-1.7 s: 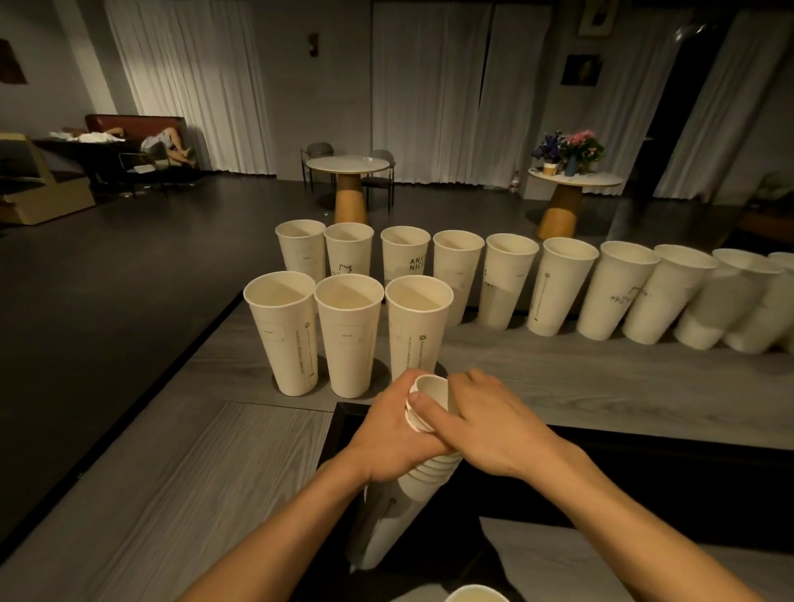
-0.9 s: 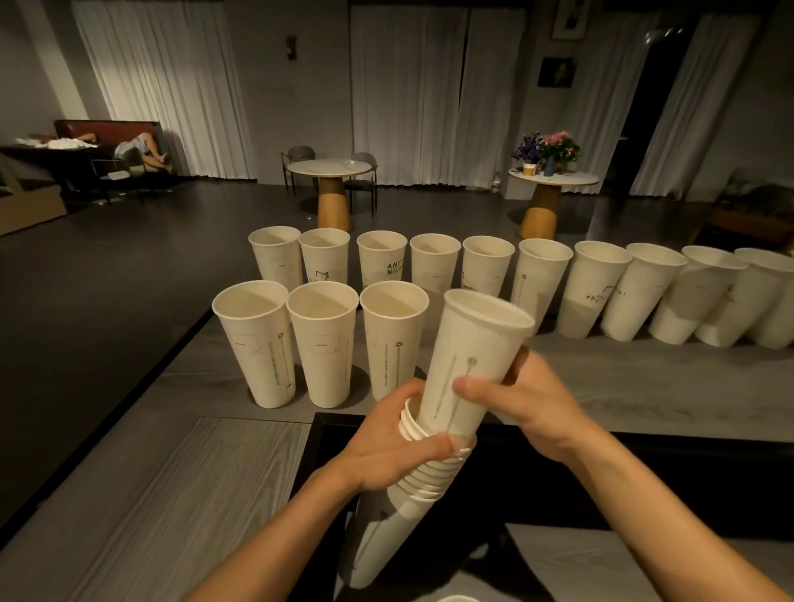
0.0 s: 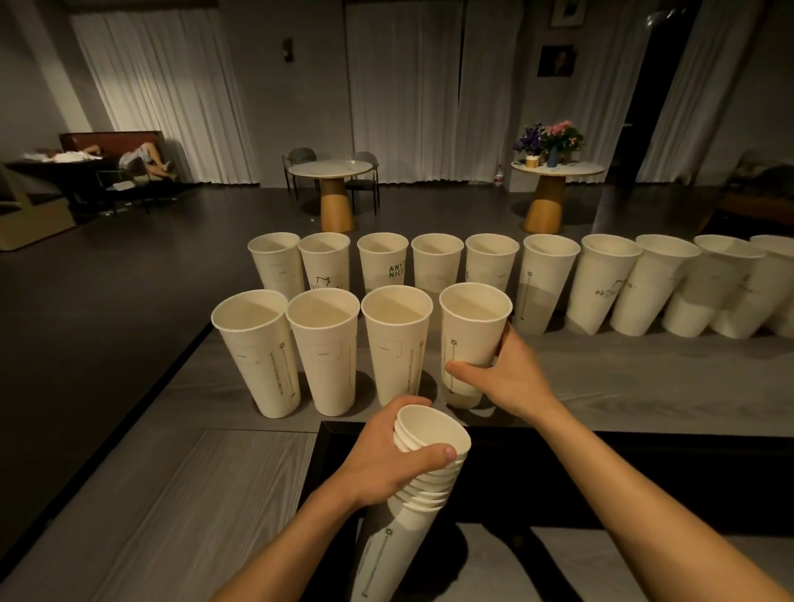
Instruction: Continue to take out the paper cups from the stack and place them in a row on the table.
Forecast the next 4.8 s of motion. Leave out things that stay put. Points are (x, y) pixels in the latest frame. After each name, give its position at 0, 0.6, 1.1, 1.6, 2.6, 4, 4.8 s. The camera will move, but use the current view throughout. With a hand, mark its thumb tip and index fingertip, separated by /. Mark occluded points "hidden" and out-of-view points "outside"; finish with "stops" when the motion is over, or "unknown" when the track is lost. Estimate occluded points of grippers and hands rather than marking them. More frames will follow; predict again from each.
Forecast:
stack of white paper cups: (403, 509) (444, 502) (502, 480) (551, 473) (531, 503) (644, 500) (658, 493)
white paper cup: hidden hidden hidden (590, 390) (547, 345) stops
white paper cup: hidden hidden hidden hidden hidden (687, 405) (661, 405)
left hand: (451, 451)/(433, 405) (516, 472)/(486, 404) (581, 454)/(550, 379) (601, 442)/(593, 380) (591, 454)/(540, 402) (710, 474)/(677, 391) (765, 465)/(693, 389)
right hand: (446, 368)/(477, 323) (452, 431)/(467, 421) (525, 418)/(539, 393) (576, 402)/(568, 352) (532, 373)/(547, 321) (731, 418)/(666, 357) (680, 391)/(677, 408)

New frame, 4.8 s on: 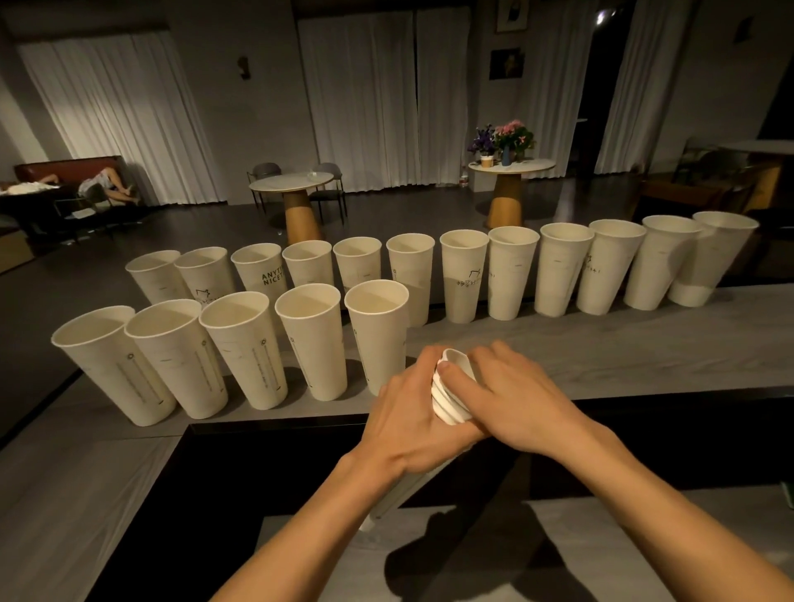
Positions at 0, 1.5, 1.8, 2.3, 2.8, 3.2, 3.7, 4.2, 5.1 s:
stack of white paper cups: (416, 453) (396, 467) (398, 460) (420, 471) (435, 467) (434, 468) (435, 461) (453, 456) (495, 452)
white paper cup: (452, 379) (455, 333) stops
white paper cup: hidden hidden hidden hidden (510, 353) (537, 330) (520, 330) (524, 321) (524, 321)
left hand: (494, 419)/(461, 360) (448, 417)/(428, 386) (452, 413)/(431, 380) (493, 436)/(482, 392) (494, 412)/(473, 376) (495, 412)/(471, 374) (496, 419)/(468, 377) (522, 434)/(495, 382) (572, 449)/(560, 376)
right hand: (442, 363)/(462, 379) (433, 327)/(462, 281) (426, 331)/(468, 272) (442, 395)/(456, 381) (530, 324)/(543, 271) (533, 327)/(538, 298) (491, 340)/(526, 295) (504, 344)/(533, 345) (527, 385)/(546, 389)

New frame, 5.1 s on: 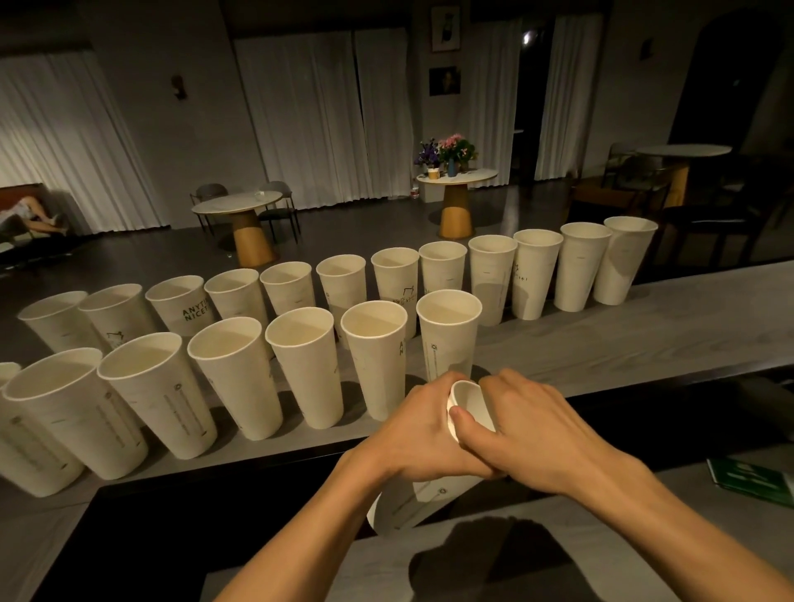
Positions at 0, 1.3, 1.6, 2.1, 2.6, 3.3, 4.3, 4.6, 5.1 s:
stack of white paper cups: (424, 478) (450, 483) (447, 478) (443, 469) (469, 468) (485, 470) (486, 457) (483, 455) (495, 455)
white paper cup with cat drawing: hidden (526, 370) (559, 331) (513, 333) (514, 326) stops
white paper cup with green lettering: hidden hidden hidden hidden hidden (533, 386) (580, 321) (579, 320) (595, 303)
left hand: (497, 465)/(484, 391) (509, 448)/(486, 393) (507, 446)/(481, 385) (504, 437)/(475, 382) (535, 450)/(546, 399) (541, 444)/(536, 399) (550, 430)/(523, 375) (547, 431)/(519, 370) (583, 441)/(541, 346)
right hand: (447, 406)/(471, 406) (540, 342)/(545, 305) (534, 321)/(553, 295) (488, 337)/(515, 301) (490, 387)/(490, 401) (525, 385)/(517, 370) (547, 340)/(585, 304) (546, 371)/(576, 343) (529, 377)/(523, 393)

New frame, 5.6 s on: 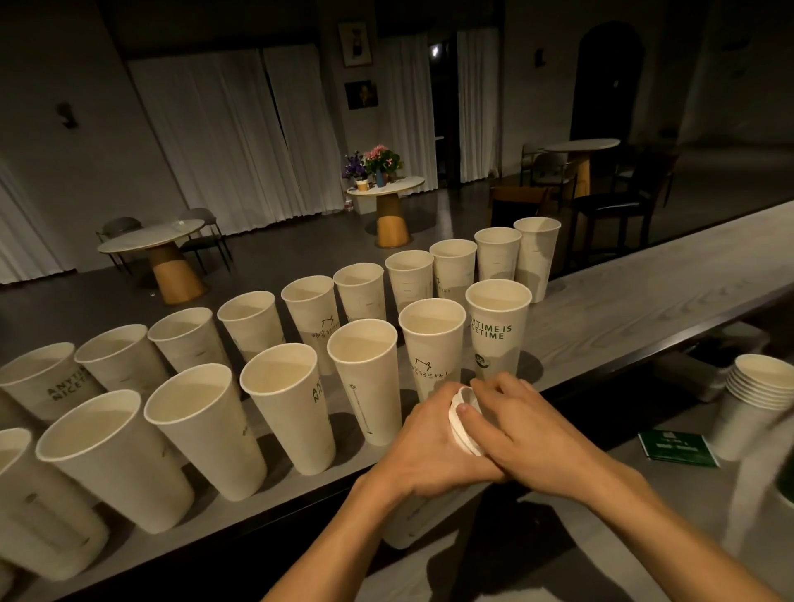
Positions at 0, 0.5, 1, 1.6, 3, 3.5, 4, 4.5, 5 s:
stack of white paper cups: (432, 484) (444, 486) (451, 467) (449, 456) (485, 470) (507, 451) (510, 431) (507, 421) (554, 408)
white paper cup with cat drawing: hidden (511, 378) (578, 314) (552, 316) (551, 308) stops
white paper cup with cat drawing: hidden hidden hidden hidden (544, 379) (569, 362) (621, 293) (601, 294) (603, 293)
left hand: (509, 465)/(486, 398) (502, 452)/(488, 392) (508, 439)/(476, 389) (502, 441)/(472, 394) (545, 446)/(514, 398) (560, 438)/(526, 383) (556, 433)/(516, 372) (556, 438)/(516, 374) (583, 409)/(529, 350)
right hand: (459, 408)/(458, 400) (523, 370)/(526, 314) (547, 322)/(568, 292) (524, 330)/(558, 298) (568, 337)/(572, 296) (570, 374)/(563, 327) (598, 288)/(641, 260) (577, 295)/(614, 269) (595, 364)/(595, 329)

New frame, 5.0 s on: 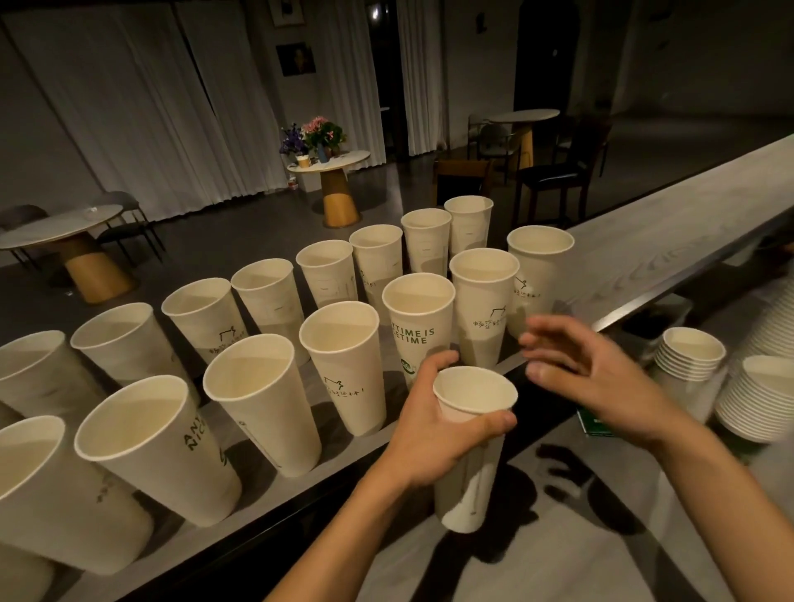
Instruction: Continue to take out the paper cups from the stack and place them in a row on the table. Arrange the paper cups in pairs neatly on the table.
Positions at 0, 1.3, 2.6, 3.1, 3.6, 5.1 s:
stack of white paper cups: (469, 449) (592, 262) (586, 283) hidden hidden hidden
left hand: (512, 426)/(458, 354) (508, 380)/(502, 357) (423, 461)/(430, 420) outside outside outside
right hand: (524, 372)/(526, 327) (569, 277)/(604, 250) (460, 430)/(454, 410) outside outside outside

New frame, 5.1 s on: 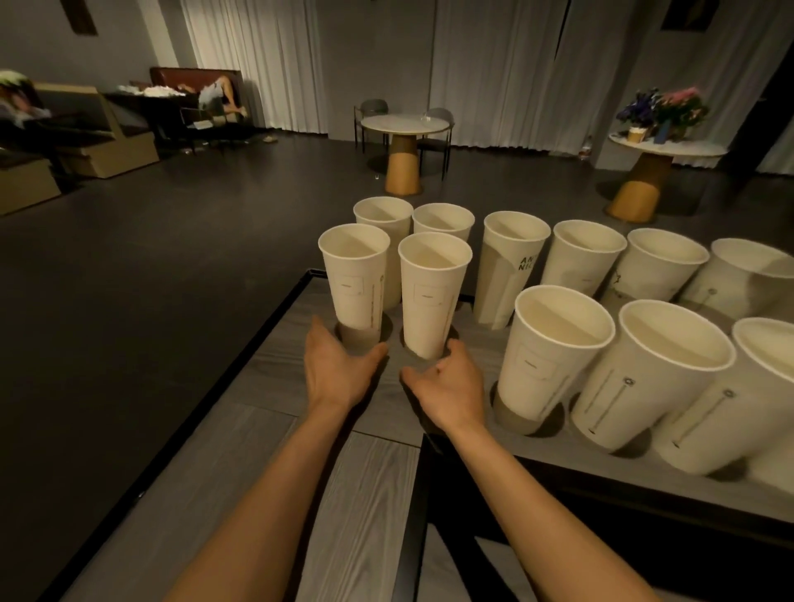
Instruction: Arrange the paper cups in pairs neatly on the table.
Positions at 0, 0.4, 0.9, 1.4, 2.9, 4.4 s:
white paper cup: (548, 360) (548, 360) (548, 360) (513, 331) (501, 312) (501, 312)
white paper cup: (645, 377) (645, 377) (645, 377) (614, 348) (583, 323) (583, 323)
white paper cup: (734, 400) (734, 400) (734, 400) (734, 400) (734, 400) (678, 339)
white paper cup: (777, 457) (777, 457) (777, 457) (777, 457) (777, 457) (761, 351)
left hand: (394, 344)/(328, 321) (411, 395)/(378, 372) (574, 441)/(484, 370) (533, 389)/(487, 345) (695, 494)/(614, 416) (697, 408)/(633, 364)
right hand: (400, 370)/(432, 347) (453, 450)/(457, 421) (622, 450)/(657, 426) (572, 398)/(605, 383) outside (724, 409)/(771, 382)

